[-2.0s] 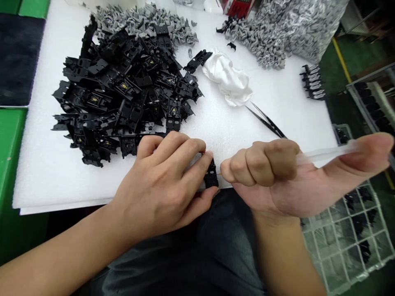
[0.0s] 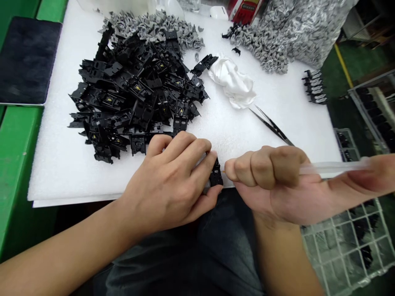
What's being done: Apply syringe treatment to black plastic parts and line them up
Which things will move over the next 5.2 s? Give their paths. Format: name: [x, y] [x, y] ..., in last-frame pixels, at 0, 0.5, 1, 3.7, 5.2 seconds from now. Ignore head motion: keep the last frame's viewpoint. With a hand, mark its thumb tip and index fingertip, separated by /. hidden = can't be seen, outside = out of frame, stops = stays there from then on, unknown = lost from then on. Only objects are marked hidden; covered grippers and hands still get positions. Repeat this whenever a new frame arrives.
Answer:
clear plastic syringe: [302, 169] [297, 158] [294, 161] [318, 163] [253, 102]
black plastic part: [215, 173] [216, 174] [215, 174] [215, 172] [210, 182]
left hand: [220, 186]/[213, 158] [221, 186]/[212, 161] [220, 186]/[211, 163] [219, 187]/[211, 161] [212, 194]/[199, 176]
right hand: [359, 143]/[291, 184] [388, 134]/[288, 171] [375, 138]/[289, 175] unknown

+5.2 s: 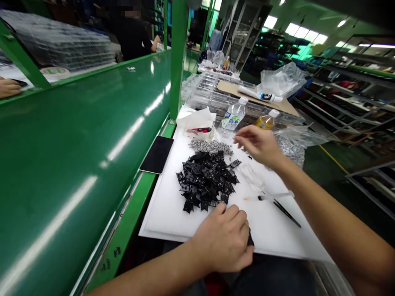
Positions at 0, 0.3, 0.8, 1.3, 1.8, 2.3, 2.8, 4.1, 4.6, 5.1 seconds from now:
small grey plastic piece: [235, 141] [247, 171] [273, 235] [255, 232] [253, 232] hidden hidden hidden hidden hidden
small grey plastic piece: hidden hidden hidden hidden hidden hidden [260, 154] [301, 175] [267, 232] [252, 232]
left hand: [253, 249]/[241, 233] [255, 246]/[244, 231] [256, 242]/[248, 225] [256, 242]/[248, 226] [255, 242]/[248, 225] [256, 242]/[248, 225] [253, 242]/[248, 226] [254, 243]/[247, 226] [255, 242]/[251, 225] [253, 243]/[250, 225]
right hand: [237, 140]/[237, 140] [304, 214]/[304, 210] [278, 237]/[278, 239] [260, 233]/[257, 234] [258, 231]/[262, 238] [272, 227]/[276, 232] [264, 158]/[259, 158] [295, 178]/[295, 178] [271, 232]/[269, 234] [258, 233]/[252, 236]

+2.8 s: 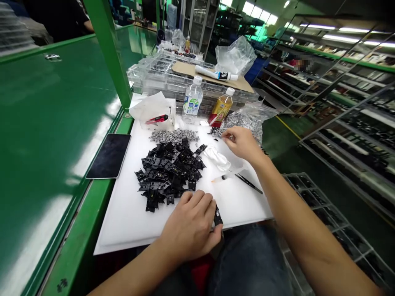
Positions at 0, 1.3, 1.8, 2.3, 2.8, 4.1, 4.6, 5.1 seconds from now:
small grey plastic piece: [223, 136] [254, 149] [232, 210] [219, 214] hidden hidden hidden hidden
left hand: [220, 224]/[215, 209] [221, 224]/[215, 209] [221, 223]/[218, 208] [220, 224]/[217, 208] [223, 228]/[220, 203] [220, 240]/[204, 240] [215, 234]/[204, 238] [210, 215]/[212, 205]
right hand: [226, 140]/[222, 141] [250, 153]/[250, 153] [235, 209]/[234, 211] [223, 213]/[218, 218] [245, 205]/[245, 208] unknown

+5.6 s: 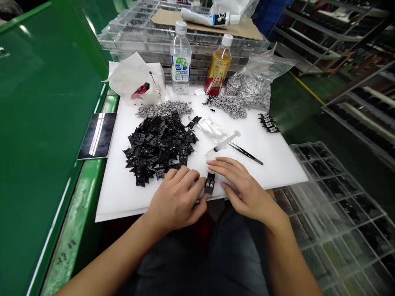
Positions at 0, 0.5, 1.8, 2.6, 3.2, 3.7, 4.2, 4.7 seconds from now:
clear plastic syringe: [223, 144] [223, 144] [223, 144] [223, 144] [223, 142] [242, 158] [258, 153] [246, 165]
black plastic part: [210, 183] [210, 182] [212, 180] [280, 135] [275, 137] stops
black plastic part: [183, 159] [183, 159] [183, 159] [183, 159] [182, 161] [197, 169] [204, 182] [205, 183]
left hand: [207, 194]/[206, 181] [203, 191]/[209, 183] [198, 188]/[207, 181] [199, 187]/[205, 186] [196, 182]/[190, 160] [200, 190]/[205, 176] [206, 191]/[205, 172] [206, 191]/[203, 174]
right hand: [225, 184]/[209, 170] [219, 186]/[211, 177] [218, 183]/[214, 176] [282, 137]/[278, 134] [204, 152]/[210, 141] [228, 163]/[229, 165] [255, 149]/[252, 156] [281, 147]/[246, 173]

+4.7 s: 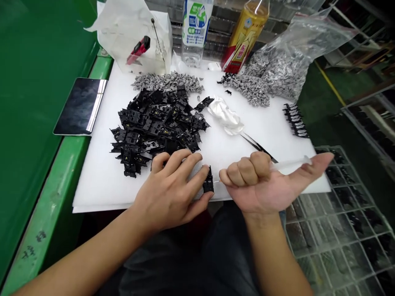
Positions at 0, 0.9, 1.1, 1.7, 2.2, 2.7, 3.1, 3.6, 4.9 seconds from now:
clear plastic syringe: [272, 169] [261, 175] [261, 175] [262, 173] [264, 175] [264, 177] [258, 183] [265, 182] [257, 178]
right hand: [338, 150]/[266, 177] [328, 161]/[266, 185] [332, 164]/[265, 186] [327, 159]/[267, 185] [337, 166]/[267, 187] [344, 171]/[268, 188] [312, 174]/[261, 194] [326, 173]/[262, 189] [310, 166]/[265, 188]

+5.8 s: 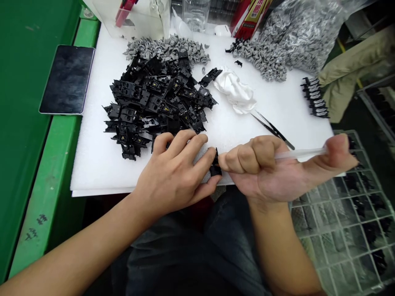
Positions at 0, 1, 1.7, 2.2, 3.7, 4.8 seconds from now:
clear plastic syringe: [277, 156] [278, 157] [273, 161] [279, 162] [289, 77] [289, 77]
right hand: [362, 143]/[276, 167] [348, 137]/[284, 172] [369, 143]/[276, 176] [375, 153]/[278, 175] [203, 62]/[202, 55] [240, 150]/[239, 152]

